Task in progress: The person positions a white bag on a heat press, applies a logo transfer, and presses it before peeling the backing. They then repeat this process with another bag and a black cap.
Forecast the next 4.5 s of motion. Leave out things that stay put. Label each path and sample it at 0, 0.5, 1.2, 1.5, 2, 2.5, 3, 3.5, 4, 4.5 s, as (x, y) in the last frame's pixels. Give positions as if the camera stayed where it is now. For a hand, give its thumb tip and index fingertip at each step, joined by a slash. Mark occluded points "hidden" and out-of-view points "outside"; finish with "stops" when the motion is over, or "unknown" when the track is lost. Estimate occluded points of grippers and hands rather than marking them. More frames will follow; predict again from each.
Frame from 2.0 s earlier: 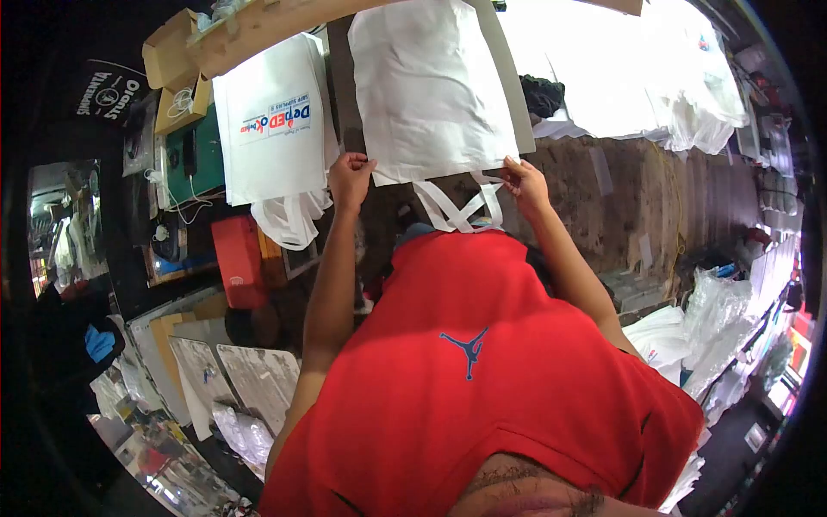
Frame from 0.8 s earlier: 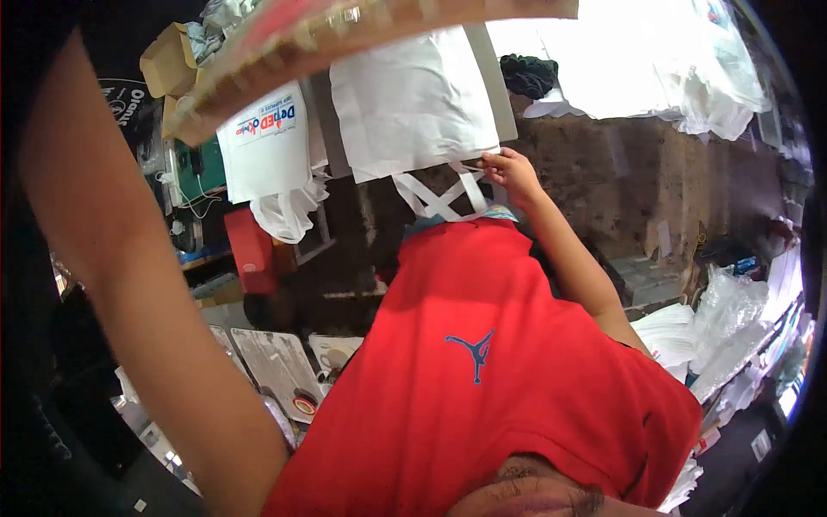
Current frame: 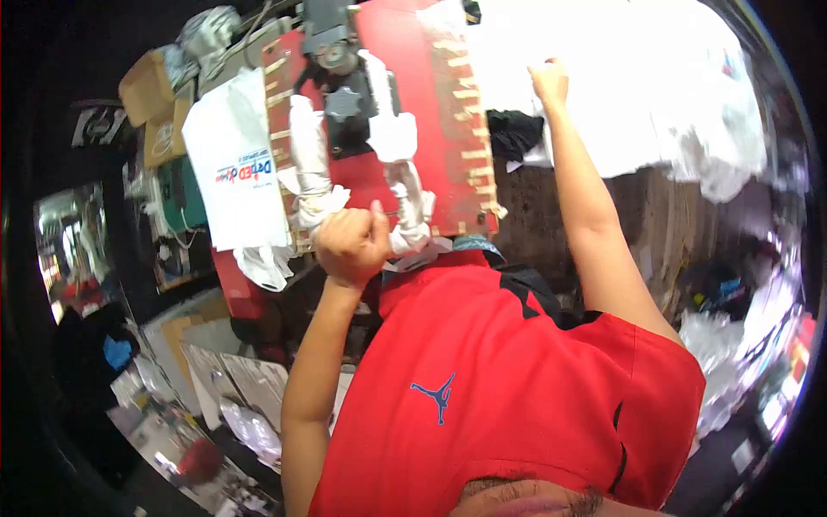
red heat press lid with wrapped handle: (372, 129) (376, 125) (370, 124) (373, 127) (374, 128) (371, 130) (360, 134) (290, 140) stops
logo transfer sheet: hidden hidden hidden hidden (547, 85) (541, 77) outside (331, 115) (678, 370) (475, 345)
left hand: (377, 202)/(366, 231) (367, 217)/(360, 234) (377, 228)/(370, 236) (367, 207)/(358, 231) (368, 204)/(359, 229) (370, 204)/(360, 229) (360, 233)/(351, 245) (173, 200)/(172, 205) (184, 181)/(172, 188) (217, 244)/(227, 238)
right hand: (521, 64)/(542, 61) (519, 39)/(541, 51) (519, 36)/(525, 37) (545, 45)/(549, 38) (529, 57)/(526, 38) (532, 41)/(535, 38) outside (354, 133)/(358, 94) (672, 408)/(677, 427) (501, 315)/(510, 312)

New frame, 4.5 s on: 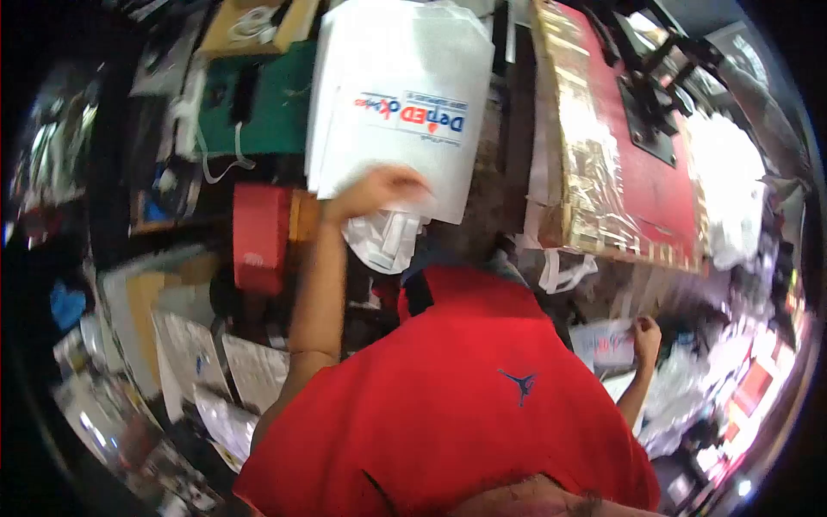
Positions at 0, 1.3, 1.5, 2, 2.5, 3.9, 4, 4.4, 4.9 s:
logo transfer sheet: (603, 344) (571, 244) (565, 234) (567, 210) (570, 200) (586, 162) (587, 158) stops
left hand: (414, 191)/(420, 187) (575, 247)/(572, 231) (542, 229)/(534, 226) (538, 201)/(533, 197) (544, 200)/(539, 195) (597, 229)/(597, 205) (604, 222)/(608, 192) (606, 219)/(603, 181) (605, 216)/(601, 179)
right hand: (634, 320)/(635, 319) (612, 264)/(611, 257) (613, 246)/(611, 237) (621, 219)/(627, 199) (627, 214)/(633, 197) (636, 167)/(640, 158) (637, 167)/(642, 158) (641, 175)/(650, 167) (608, 214)/(629, 194)

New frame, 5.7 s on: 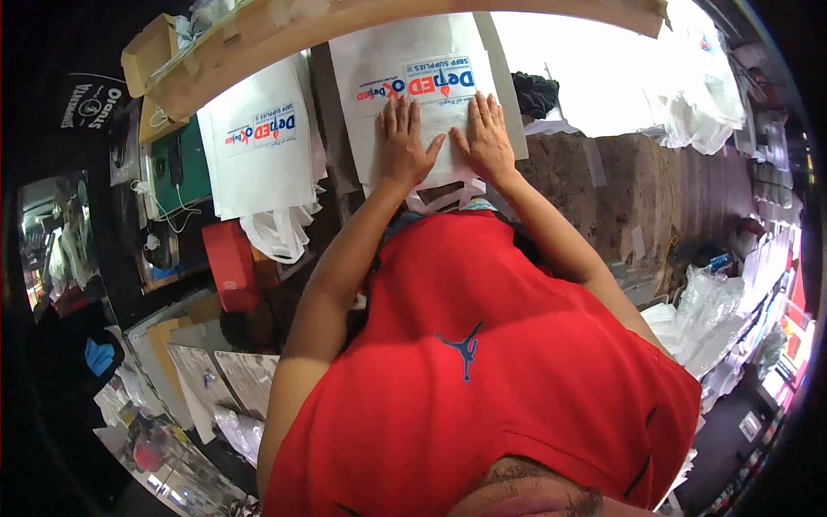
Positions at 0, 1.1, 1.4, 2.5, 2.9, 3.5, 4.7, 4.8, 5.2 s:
red heat press lid with wrapped handle: (368, 10) (368, 10) (368, 10) hidden hidden (427, 82) (411, 68) stops
right hand: (455, 126)/(477, 94) (706, 162)/(683, 115) unknown

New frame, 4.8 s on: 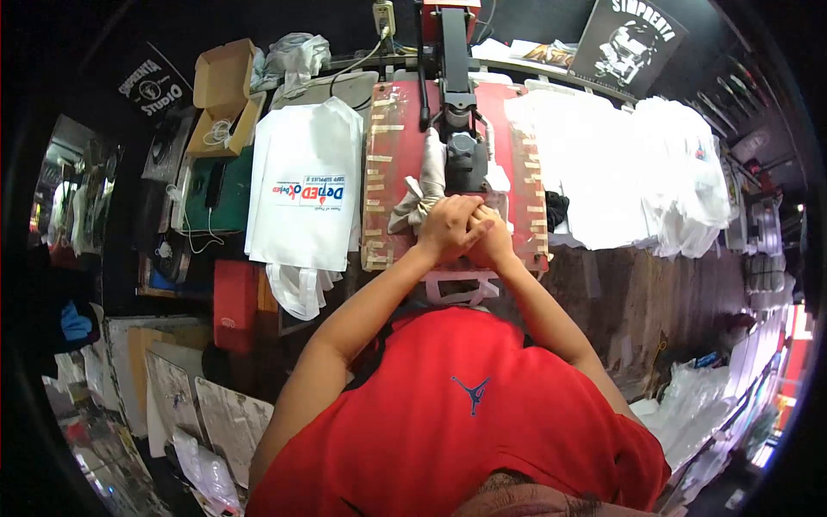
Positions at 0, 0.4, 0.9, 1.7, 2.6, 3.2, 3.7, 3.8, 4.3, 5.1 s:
black cloth: (556, 209) (556, 209) (556, 209) (556, 209) (556, 209) (550, 202) (570, 227) (581, 238) (560, 311) (545, 292)
left hand: (490, 220)/(479, 199) (491, 221)/(479, 201) (296, 239)/(293, 250) (355, 250)/(300, 236) (348, 156)/(345, 153) (502, 182)/(488, 162) (489, 180)/(485, 166) (495, 190)/(492, 173) (543, 357)/(583, 290) (554, 301)/(565, 284)
right hand: (459, 227)/(457, 208) (458, 227)/(457, 209) (460, 220)/(462, 216) (462, 220)/(462, 214) (495, 215)/(492, 206) (547, 217)/(543, 198) (566, 234)/(572, 222) (580, 245)/(587, 226) (582, 296)/(573, 267) (573, 259)/(548, 245)

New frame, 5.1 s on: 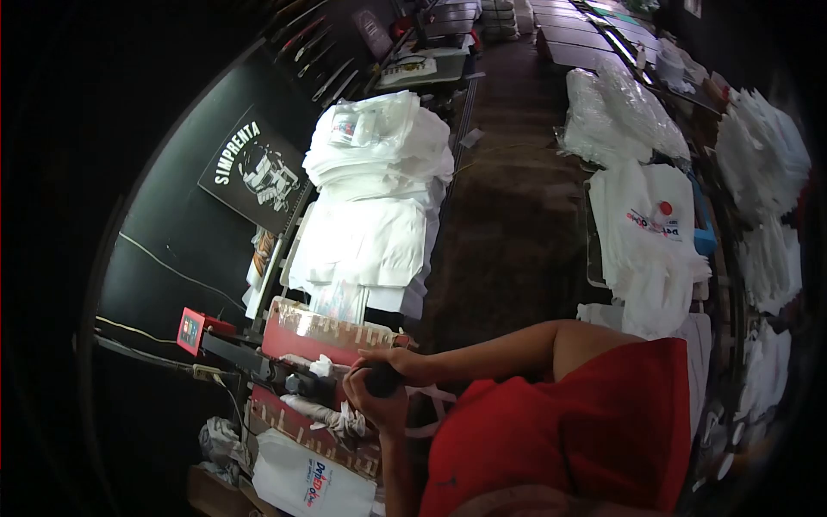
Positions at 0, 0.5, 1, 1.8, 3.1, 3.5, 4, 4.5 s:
red heat press lid with wrapped handle: (323, 385) (323, 385) (320, 382) (316, 389) (300, 428) stops
black cloth: (380, 380) (348, 392) (357, 422) (345, 427) (416, 410) (376, 380) (349, 373) (337, 373)
left hand: (393, 371)/(372, 367) (354, 411)/(328, 396) (290, 383)/(286, 403) (294, 392)/(290, 406) (413, 420)/(382, 413) (414, 419)/(386, 414) stops
right hand: (362, 348)/(352, 363) (344, 405)/(334, 392) (368, 429)/(342, 421) (356, 433)/(327, 423) (404, 412)/(403, 410) (368, 390)/(360, 378) (327, 372)/(325, 366) (318, 375)/(322, 369)

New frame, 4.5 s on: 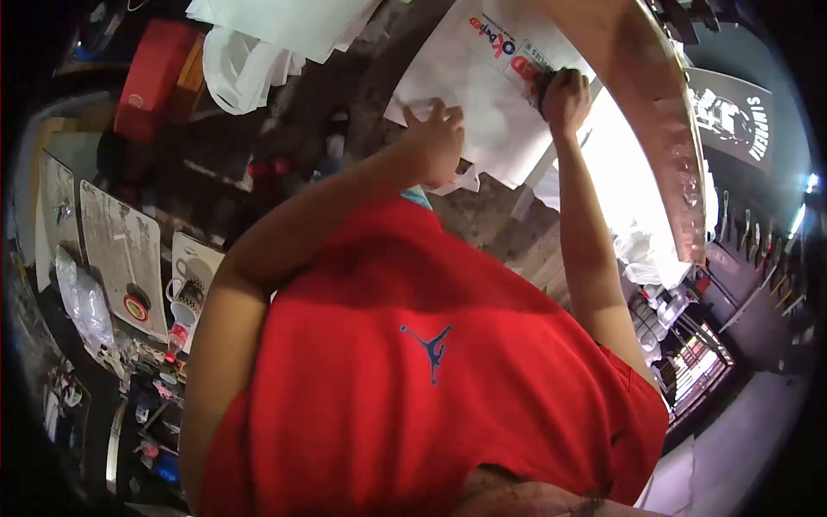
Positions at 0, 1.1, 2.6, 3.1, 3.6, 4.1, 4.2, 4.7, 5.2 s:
logo transfer sheet: (510, 54) (510, 54) (510, 54) (510, 54) (510, 54) (510, 54) (510, 54) (510, 54) (536, 198)
black cloth: (548, 88) outside (466, 10) (479, 17) (560, 78) (540, 39) (507, 27) (577, 81) (534, 255)
left hand: (445, 176)/(455, 127) (448, 176)/(457, 122) (456, 155)/(454, 106) (452, 157)/(452, 113) (450, 73)/(441, 42) (454, 56)/(458, 44) (454, 58)/(461, 44) (433, 65)/(429, 49) (400, 106)/(397, 112)
right hand: (561, 65)/(562, 68) outside (465, 11)/(480, 7) (477, 28)/(480, 11) (543, 73)/(563, 58) (514, 41)/(536, 21) (484, 46)/(507, 17) (568, 82)/(587, 72) (548, 240)/(548, 236)

